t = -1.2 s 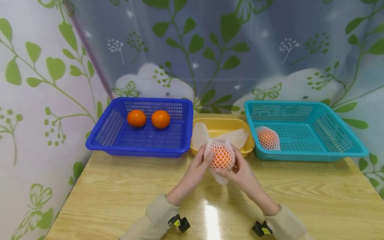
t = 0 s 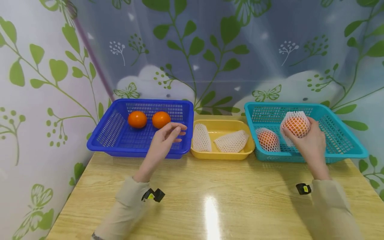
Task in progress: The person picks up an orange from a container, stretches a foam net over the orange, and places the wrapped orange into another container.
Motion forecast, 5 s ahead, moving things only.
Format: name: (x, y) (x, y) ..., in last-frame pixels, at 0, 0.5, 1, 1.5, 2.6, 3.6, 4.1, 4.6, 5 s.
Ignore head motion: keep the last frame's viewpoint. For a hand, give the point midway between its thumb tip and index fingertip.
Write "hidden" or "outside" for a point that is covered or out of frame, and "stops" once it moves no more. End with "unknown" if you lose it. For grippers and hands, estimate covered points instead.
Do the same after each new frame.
orange wrapped in white foam net: (296, 127) (290, 138) (287, 139) (288, 139) (291, 140) stops
orange: (137, 120) (137, 120) (137, 120) (139, 120) (149, 109) (206, 131) (219, 136) (219, 153) (218, 163)
left hand: (184, 128) (161, 111) (147, 98) (145, 111) (153, 105) (202, 123) (211, 127) (220, 149) (217, 159)
right hand: (291, 122) (286, 137) (284, 135) (283, 131) (236, 135) (207, 132) (217, 136) (221, 151) (218, 161)

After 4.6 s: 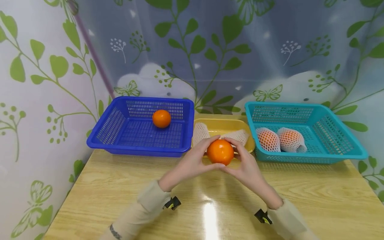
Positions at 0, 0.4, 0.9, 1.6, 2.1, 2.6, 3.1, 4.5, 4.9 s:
orange: (220, 153) (218, 163) (215, 173) (214, 175) (215, 176) stops
white foam net: (238, 138) (238, 138) (238, 138) (238, 138) (238, 138) (238, 138) (224, 142) (218, 136) (222, 148)
left hand: (220, 148) (217, 158) (216, 168) (215, 168) (215, 168) (215, 169) (215, 170) (208, 140) (206, 139)
right hand: (221, 150) (218, 161) (216, 169) (215, 170) (219, 157) (227, 139) (224, 141) (227, 128) (225, 131)

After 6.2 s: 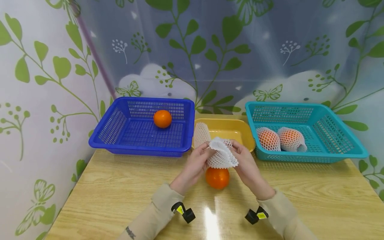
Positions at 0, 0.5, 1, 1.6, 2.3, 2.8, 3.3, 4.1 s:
orange: (218, 177) (218, 177) (218, 177) (218, 177) (218, 177) (219, 163) (216, 165) (220, 160)
white foam net: (221, 153) (220, 148) (219, 163) (218, 174) (218, 179) (218, 163) (216, 165) (222, 163)
left hand: (216, 144) (212, 141) (209, 151) (207, 162) (207, 163) (206, 150) (208, 147) (210, 146)
right hand: (221, 144) (227, 141) (229, 152) (227, 161) (226, 167) (225, 152) (223, 150) (230, 148)

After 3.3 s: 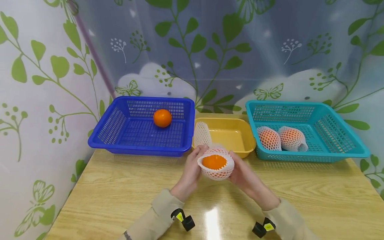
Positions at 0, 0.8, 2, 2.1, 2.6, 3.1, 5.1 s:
orange: (216, 165) (220, 160) (233, 144) (234, 143) (219, 156) (222, 159) (325, 142)
white foam net: (217, 165) (223, 163) (232, 148) (233, 147) (220, 159) (223, 162) (325, 141)
left hand: (208, 147) (210, 146) (212, 145) (211, 145) (217, 143) (217, 144) (163, 99)
right hand: (223, 150) (230, 148) (235, 142) (236, 141) (220, 152) (220, 154) (323, 137)

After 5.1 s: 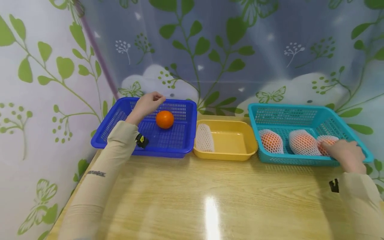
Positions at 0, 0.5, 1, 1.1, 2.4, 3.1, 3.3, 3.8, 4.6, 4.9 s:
orange: (165, 119) (165, 120) (165, 121) (164, 118) (221, 136) (218, 171) (217, 173) stops
left hand: (166, 100) (168, 112) (168, 117) (168, 115) (217, 131) (217, 167) (216, 169) (215, 169) (215, 170) (215, 167)
right hand: (326, 140) (311, 131) (258, 125) (243, 127) (224, 134) (219, 166) (217, 168) (219, 150) (212, 138) (215, 134)

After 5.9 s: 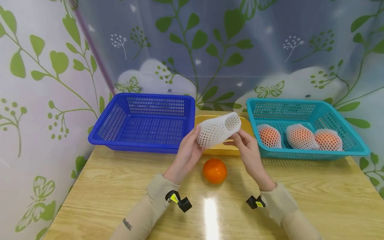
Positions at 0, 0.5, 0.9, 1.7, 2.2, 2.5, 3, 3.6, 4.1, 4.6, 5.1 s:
orange: (215, 171) (215, 171) (215, 171) (215, 171) (215, 172) (216, 172) (212, 160) (218, 162) (215, 160) (213, 160) (213, 154)
white foam net: (218, 130) (223, 153) (214, 151) (214, 169) (215, 174) (214, 173) (212, 159) (217, 160) (216, 161) (216, 161) (213, 158)
left hand: (203, 126) (216, 142) (214, 146) (205, 154) (204, 158) (204, 157) (203, 144) (205, 142) (209, 148) stops
right hand: (226, 131) (220, 145) (222, 142) (223, 155) (223, 160) (219, 164) (222, 149) (221, 151) (222, 147) (224, 147) (220, 145)

